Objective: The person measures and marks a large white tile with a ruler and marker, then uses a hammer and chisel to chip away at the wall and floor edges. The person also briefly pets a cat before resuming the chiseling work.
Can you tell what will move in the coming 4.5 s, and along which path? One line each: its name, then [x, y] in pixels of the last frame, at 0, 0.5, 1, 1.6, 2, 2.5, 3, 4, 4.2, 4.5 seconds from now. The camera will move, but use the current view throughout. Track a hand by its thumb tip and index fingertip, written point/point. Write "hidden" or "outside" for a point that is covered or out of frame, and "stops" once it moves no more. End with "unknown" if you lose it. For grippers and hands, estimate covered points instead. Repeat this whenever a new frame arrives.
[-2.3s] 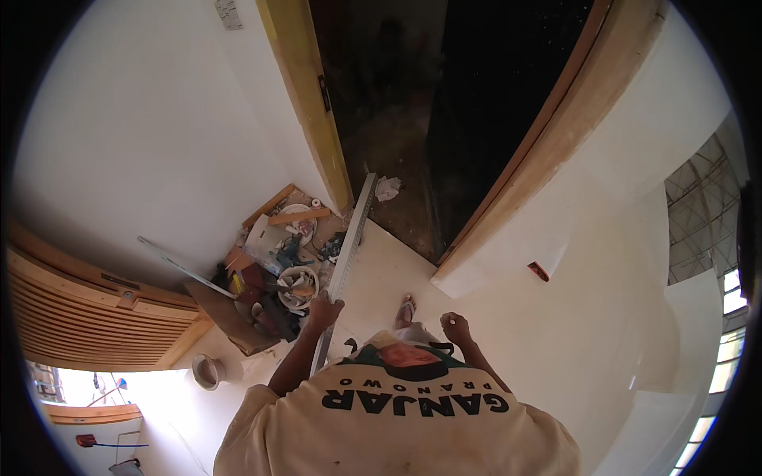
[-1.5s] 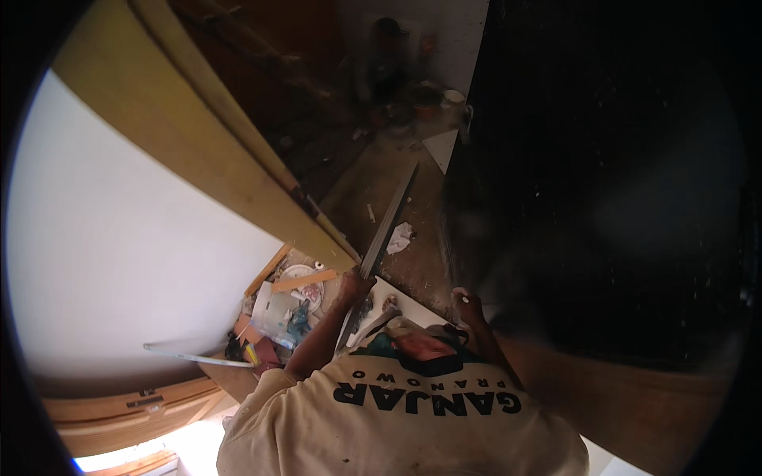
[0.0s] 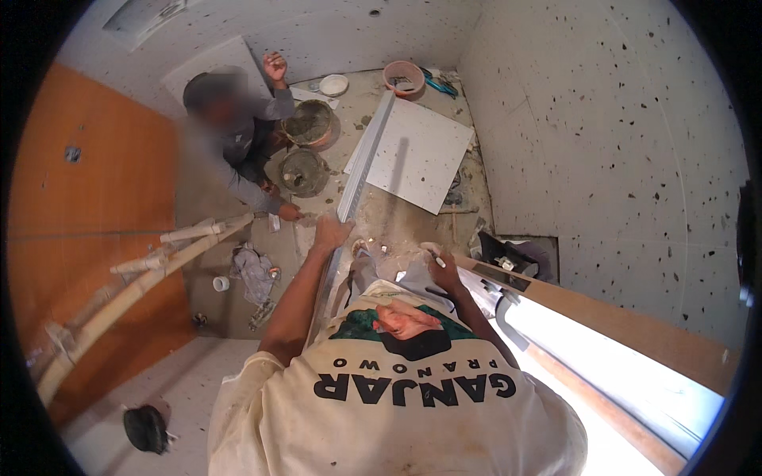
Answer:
long metal straightedge: [349, 205] [366, 156] [407, 127] [427, 156] [429, 160] [432, 164] stops
black and white marker: [438, 261] [438, 240] [433, 208] [437, 204] [421, 209] [410, 211] [408, 213] stops
black door: [595, 315] [555, 360] [456, 235] stops
left hand: [352, 220]/[336, 222] [366, 167]/[354, 161] [415, 127]/[404, 125] [436, 154]/[428, 150] [433, 161]/[426, 154] [434, 168]/[429, 160] [436, 167]/[430, 159] stops
right hand: [428, 256]/[425, 250] [429, 230]/[431, 223] [429, 198]/[434, 194] [437, 196]/[441, 193] [419, 201]/[426, 200] [407, 205]/[419, 205] [407, 209]/[419, 207] stops

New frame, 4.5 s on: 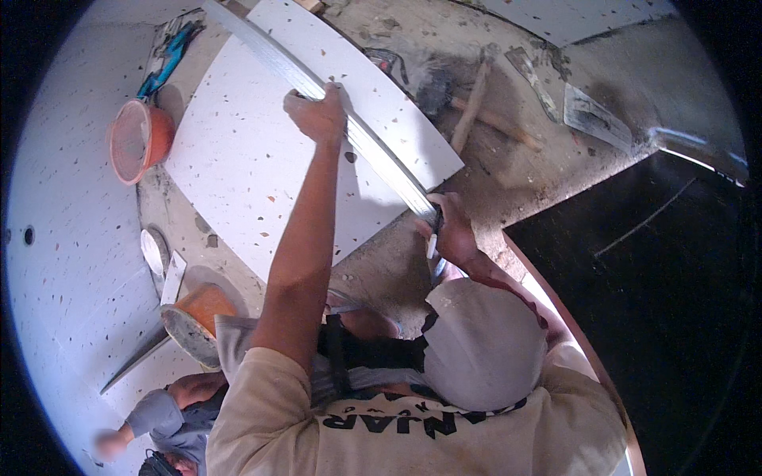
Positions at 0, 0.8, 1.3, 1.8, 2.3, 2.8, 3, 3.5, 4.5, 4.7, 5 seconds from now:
long metal straightedge: [326, 101] [324, 97] [323, 96] [325, 100] [327, 96] [324, 92] [319, 91] [317, 90] [316, 88] [324, 86] [330, 95]
black and white marker: [433, 237] [435, 236] [436, 236] [435, 234] [450, 223] [381, 56] [310, 17] [265, 5] [299, 36] [338, 60] [387, 113]
left hand: [331, 88]/[295, 94] [334, 87]/[301, 93] [336, 86]/[302, 93] [317, 94]/[303, 94] [325, 92]/[320, 96] [326, 93]/[320, 97] [326, 94]/[319, 98] [327, 99]/[318, 103] [326, 98]/[318, 101] stops
right hand: [423, 223]/[432, 198] [425, 222]/[434, 199] [422, 225]/[434, 199] [424, 224]/[433, 199] [435, 206]/[446, 182] [351, 53]/[354, 55] [289, 24]/[296, 21] [250, 16]/[254, 11] [291, 43]/[290, 39] [327, 67]/[325, 62] [376, 118]/[370, 112]

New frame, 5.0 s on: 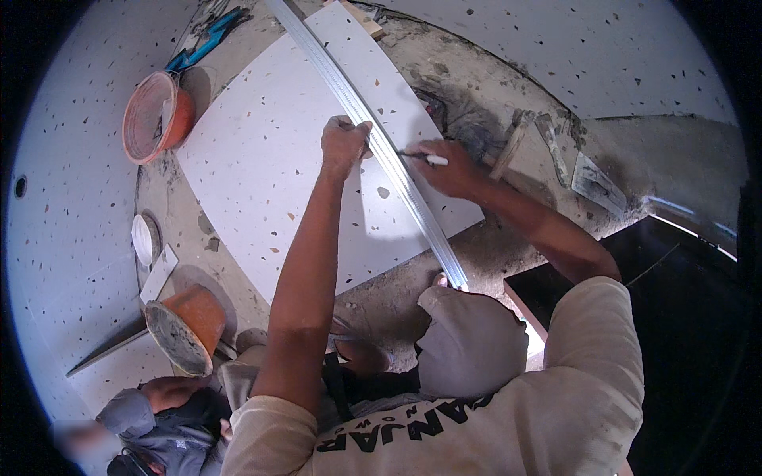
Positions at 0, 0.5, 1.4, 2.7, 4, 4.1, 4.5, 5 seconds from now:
long metal straightedge: [370, 125] [374, 130] [376, 131] [183, 217] [110, 261] stops
black and white marker: [426, 157] [465, 229] [457, 206] [441, 166] [472, 83] [475, 78] [460, 89] [452, 81]
large white speckled tile: [316, 155] [316, 155] [316, 155] [316, 155] [316, 155] [325, 155] [332, 151] [327, 159]
left hand: [369, 123]/[360, 125] [368, 121]/[359, 125] [369, 121]/[359, 124] [214, 179]/[198, 180] [167, 223]/[146, 219] [211, 211]/[191, 210] [241, 212]/[241, 224] [230, 225]/[238, 228]
right hand: [416, 161]/[410, 153] [458, 234]/[452, 223] [448, 219]/[450, 215] [427, 179]/[421, 166] [452, 85]/[450, 85] [460, 79]/[457, 74] [448, 91]/[446, 85] [438, 86]/[441, 85]

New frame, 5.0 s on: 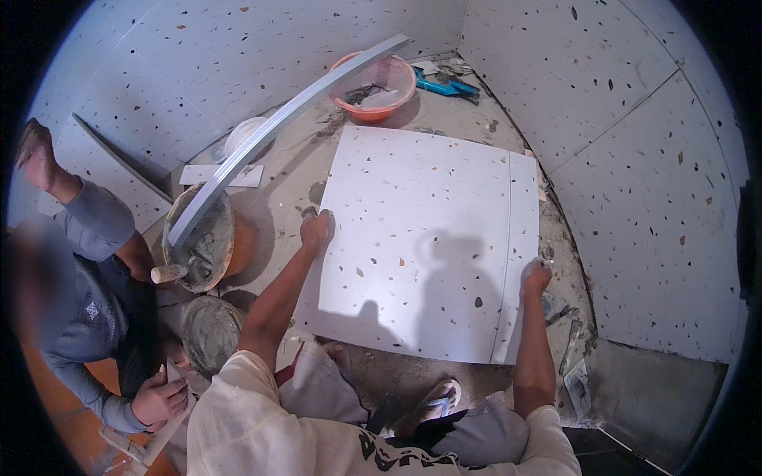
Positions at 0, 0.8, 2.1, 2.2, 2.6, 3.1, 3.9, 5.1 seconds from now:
black and white marker: [545, 263] [592, 265] [613, 215] [587, 193] [302, 141] [496, 123] [678, 309] hidden
large white speckled tile: [424, 242] [423, 216] [289, 149] [269, 149] [166, 212] [102, 266] stops
left hand: [327, 214]/[323, 221] [266, 230]/[269, 235] [355, 392]/[356, 392] [335, 390]/[337, 390] [302, 404]/[303, 385] [425, 379]/[411, 371] [322, 405]/[314, 386] unknown
right hand: [536, 259]/[536, 260] [582, 251]/[580, 241] [596, 188]/[587, 164] [562, 169]/[550, 144] [304, 131]/[298, 111] [474, 115]/[465, 101] [681, 312]/[653, 337] unknown

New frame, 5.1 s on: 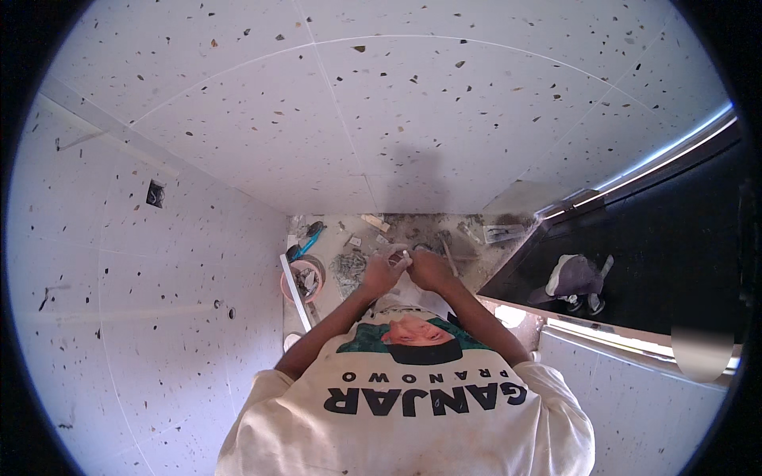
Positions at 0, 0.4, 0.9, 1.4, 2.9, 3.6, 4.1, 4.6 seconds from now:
black and white marker: [405, 256] [378, 256] [386, 258] [382, 269] [371, 260] [367, 259] [375, 262] [374, 261]
black door: [637, 262] [637, 262] [637, 262] [637, 262] [655, 260] [644, 265] [643, 265] [648, 277]
left hand: [409, 260]/[407, 250] [376, 258]/[376, 250] [380, 262]/[379, 255] [373, 269]/[373, 263] [364, 258]/[365, 255] stops
right hand: [408, 265]/[410, 260] [383, 267]/[389, 261] [395, 271]/[402, 263] [399, 281]/[407, 272] [631, 314]/[639, 328] [591, 312]/[604, 319] [591, 311]/[605, 314] [598, 320]/[611, 326]

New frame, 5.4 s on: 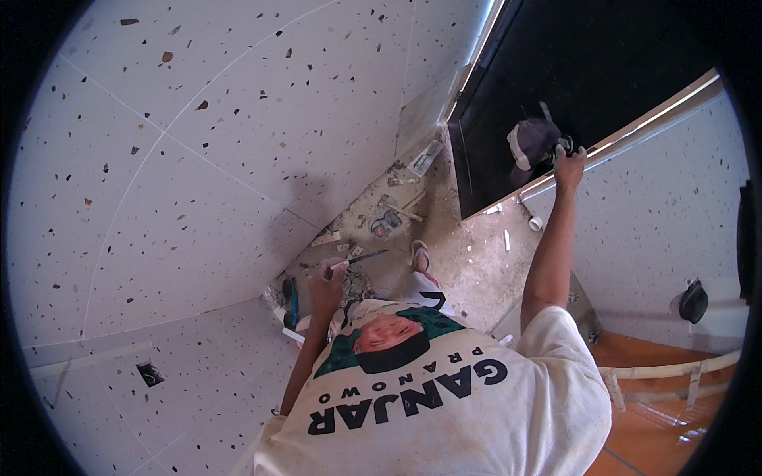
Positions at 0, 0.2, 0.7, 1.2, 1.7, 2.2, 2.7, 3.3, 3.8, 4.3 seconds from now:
black and white marker: [350, 262] [351, 262] [376, 260] [468, 195] [527, 142] [546, 148] [571, 154] [515, 115] [471, 122] [476, 171]
black door: [571, 89] [566, 90] [566, 90] [534, 97] [564, 83] [578, 101] [571, 103] [508, 117] [513, 136] [526, 146]
purple and white baseball cap: [532, 144] [532, 144] [532, 144] [532, 144] [532, 144] [532, 144] [532, 144] [532, 144] [532, 144] [468, 172]
left hand: [341, 267]/[340, 263] [343, 267]/[342, 263] [370, 262]/[368, 256] [354, 308]/[346, 306] [376, 296]/[371, 288] [439, 266]/[428, 267] [435, 249]/[425, 246] [386, 229]/[377, 227] [387, 248]/[379, 245] [380, 254]/[371, 252]
right hand: [561, 147]/[580, 147] [496, 162]/[504, 149] [390, 267]/[386, 255] [470, 205]/[472, 200] [525, 150]/[530, 146] [547, 153]/[546, 152] [565, 155]/[566, 158] [504, 111]/[501, 108] [467, 128]/[465, 127] [478, 178]/[479, 171]

